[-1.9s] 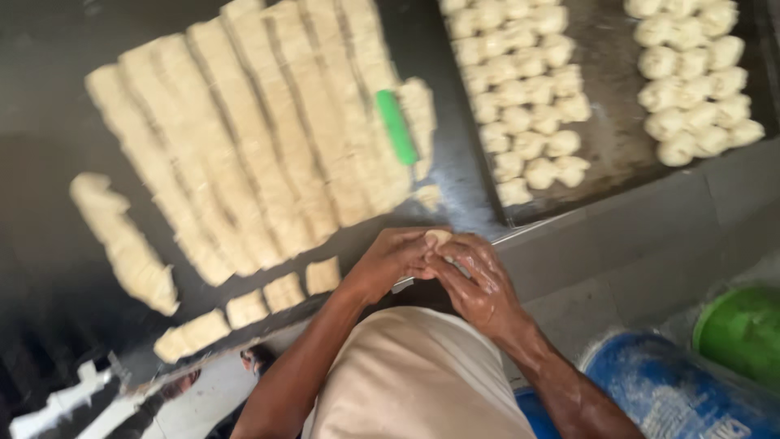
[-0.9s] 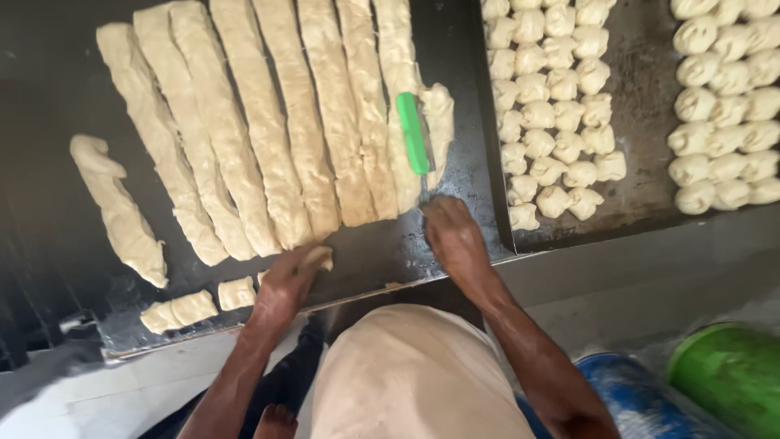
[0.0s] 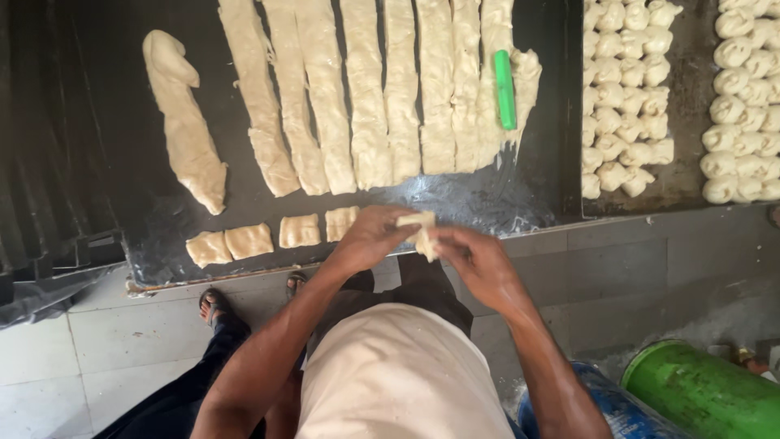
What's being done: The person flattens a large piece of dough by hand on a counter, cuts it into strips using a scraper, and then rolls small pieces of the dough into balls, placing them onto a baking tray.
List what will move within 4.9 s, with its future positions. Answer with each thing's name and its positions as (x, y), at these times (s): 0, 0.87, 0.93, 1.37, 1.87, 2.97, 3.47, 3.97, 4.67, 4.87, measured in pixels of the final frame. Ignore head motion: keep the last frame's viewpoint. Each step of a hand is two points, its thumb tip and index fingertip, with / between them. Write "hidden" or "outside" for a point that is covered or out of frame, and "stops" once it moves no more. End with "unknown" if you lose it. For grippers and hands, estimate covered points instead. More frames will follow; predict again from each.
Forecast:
green-handled dough scraper: (506, 90) (506, 90) (506, 90) (506, 90) (506, 90) (520, 35) (462, 41) stops
small dough piece: (420, 229) (425, 221) (423, 226) (479, 211) (713, 218) outside stops
small dough piece: (341, 223) (341, 223) (341, 223) (341, 223) (341, 223) (388, 217) (440, 224) (424, 202) (393, 249) (406, 247)
left hand: (413, 226)/(416, 210) (425, 236)/(435, 208) (425, 227)/(436, 203) (491, 213)/(494, 207) (526, 162)/(550, 144) (380, 227)/(376, 210) (442, 227)/(440, 216) (429, 211)/(421, 196) (391, 258)/(411, 236) (403, 265)/(417, 238)
right hand: (444, 243)/(439, 229) (447, 234)/(442, 224) (444, 250)/(436, 243) (499, 232)/(502, 205) outside/(756, 190) (560, 90)/(561, 69) (509, 132)/(511, 114) (527, 233)/(529, 216) (408, 264)/(417, 245) (422, 256)/(421, 232)

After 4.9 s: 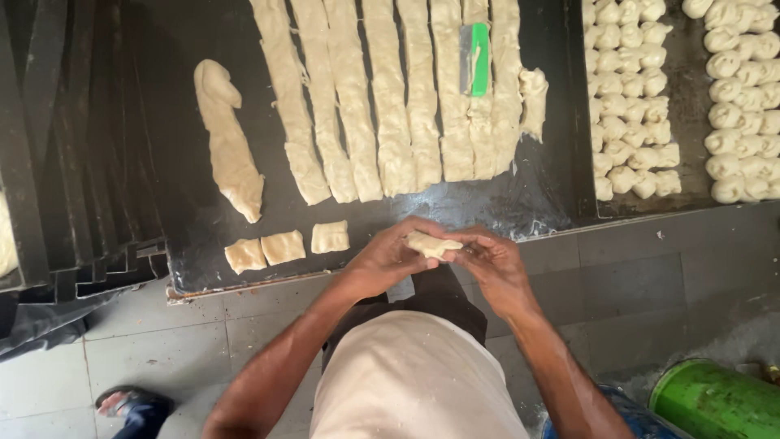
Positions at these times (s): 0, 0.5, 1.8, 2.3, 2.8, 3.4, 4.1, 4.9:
small dough piece: (431, 245) (479, 224) outside stops
small dough piece: (329, 238) (329, 238) (330, 229) (385, 223) (426, 235) (427, 249) (479, 225) outside
left hand: (432, 258)/(444, 232) (491, 211)/(493, 202) (345, 250)/(351, 231) (389, 225)/(384, 203) (429, 237)/(429, 219) (427, 248)/(442, 236) (481, 215)/(487, 196) (461, 117)/(466, 109)
right hand: (448, 251)/(446, 229) (498, 214)/(505, 195) outside (529, 127)/(530, 114) (513, 242)/(515, 223) (442, 260)/(449, 245) (500, 218)/(497, 197) outside

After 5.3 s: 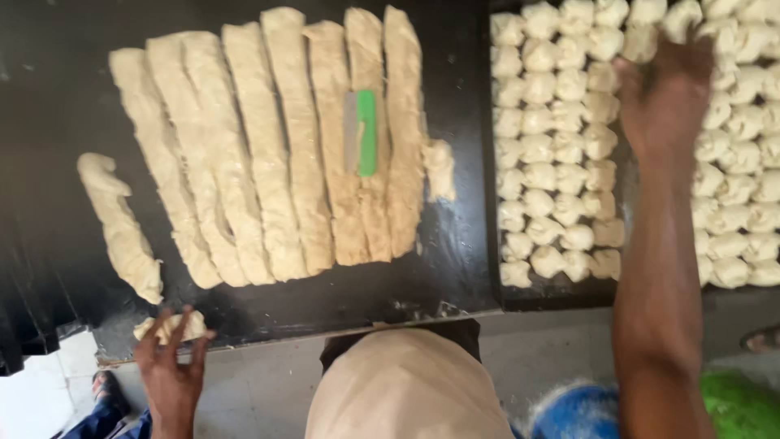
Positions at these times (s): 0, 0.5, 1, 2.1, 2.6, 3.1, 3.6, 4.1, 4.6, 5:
small dough piece: (189, 326) (181, 324) (241, 304) (322, 338) (376, 315) (498, 242) (677, 58) stops
small dough piece: (149, 329) (149, 329) (149, 329) (149, 329) (149, 329) (149, 329) (150, 332) (151, 334) (223, 297) (455, 214)
ragged dough scrap: (439, 168) (439, 168) (439, 168) (439, 168) (439, 168) (439, 168) (439, 168) (439, 168) (444, 203) (441, 208)
left hand: (209, 335)/(190, 311) (186, 334)/(171, 315) (209, 320)/(234, 300) (307, 369)/(315, 343) (365, 319)/(380, 293) (448, 265)/(477, 246) (178, 283)/(166, 264) (156, 339)/(143, 334) (219, 310)/(219, 280) (456, 222)/(460, 198)
right hand: (629, 82)/(655, 47) (433, 197)/(435, 190) (446, 260)/(446, 254) (332, 351)/(329, 328) (376, 334)/(374, 306) (525, 235)/(511, 218) (670, 71)/(745, 40) (458, 183)/(465, 167) (437, 238)/(442, 229) (433, 241)/(434, 224)

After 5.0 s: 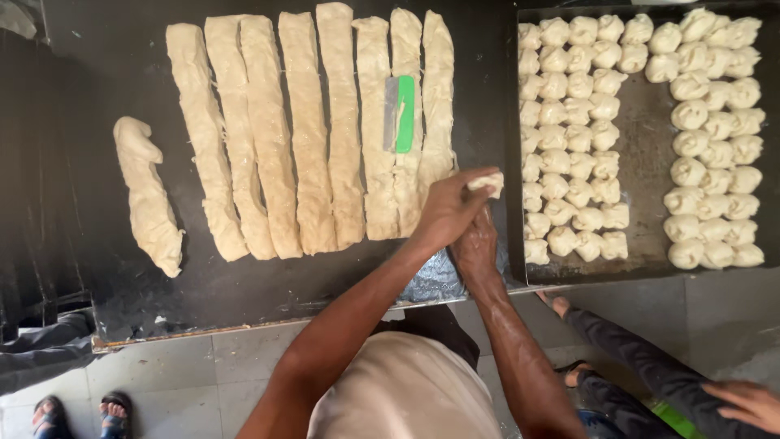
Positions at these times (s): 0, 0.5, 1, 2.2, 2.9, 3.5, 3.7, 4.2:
small dough piece: (486, 184) (468, 218) (341, 290) (749, 124) hidden hidden hidden (500, 112)
long dough strip: (204, 143) (204, 143) (204, 143) (204, 143) (204, 143) (218, 155) (216, 172) (293, 301)
left hand: (486, 192)/(489, 173) (474, 224)/(478, 209) (363, 282)/(384, 265) (454, 203)/(472, 186) (248, 294)/(253, 278) (99, 351)/(106, 332) (169, 315)/(147, 285) (228, 301)/(224, 259)
right hand: (453, 223)/(455, 205) (484, 291)/(487, 271) (365, 308)/(365, 290) (746, 143)/(706, 127) (553, 68)/(587, 27) (170, 86)/(197, 52) (186, 135)/(198, 89) (366, 336)/(335, 302)

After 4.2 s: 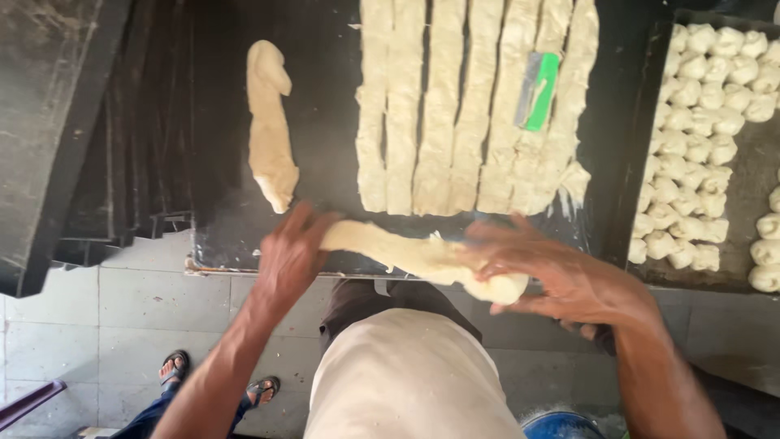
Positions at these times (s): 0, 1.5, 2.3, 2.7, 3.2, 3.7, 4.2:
green-handled dough scraper: (536, 91) (536, 91) (536, 91) (536, 91) (547, 56) (245, 208) (326, 210)
long dough strip: (417, 255) (427, 262) (377, 259) (389, 254) (376, 247) (382, 255) (386, 260)
left hand: (332, 245)/(343, 203) (380, 268)/(369, 236) (257, 263)/(265, 232) (243, 272)/(237, 220) (253, 267)/(234, 215) (249, 267)/(226, 220) (228, 250)/(218, 226)
right hand: (498, 298)/(472, 260) (414, 290)/(450, 237) (257, 306)/(293, 239) (226, 293)/(245, 243) (523, 83)/(565, 43) (234, 219)/(231, 191) (307, 223)/(314, 196)

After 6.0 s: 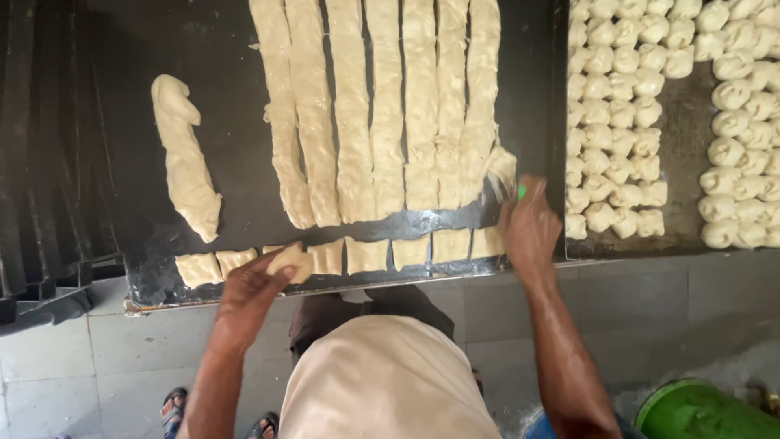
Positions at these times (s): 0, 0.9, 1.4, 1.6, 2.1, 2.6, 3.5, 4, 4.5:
green-handled dough scraper: (519, 198) (505, 122) stops
small dough piece: (290, 262) (349, 237) (290, 254) (278, 247) (363, 232) (559, 211) hidden hidden hidden
small dough piece: (493, 244) (493, 244) (493, 244) (493, 244) (493, 244) (492, 243) (491, 242) (441, 187) (476, 161)
left hand: (297, 269)/(299, 242) (345, 256)/(350, 213) (282, 256)/(301, 227) (274, 263)/(281, 231) (358, 239)/(365, 213) (528, 221)/(569, 203) (484, 276)/(493, 237) (438, 196)/(441, 188) (487, 164)/(484, 153)
right hand: (514, 190)/(532, 169) (357, 253)/(357, 227) (288, 265)/(282, 241) (291, 255)/(293, 229) (376, 246)/(384, 226) (564, 221)/(563, 196) (514, 252)/(515, 233) (499, 181)/(517, 164) (490, 179)/(497, 168)

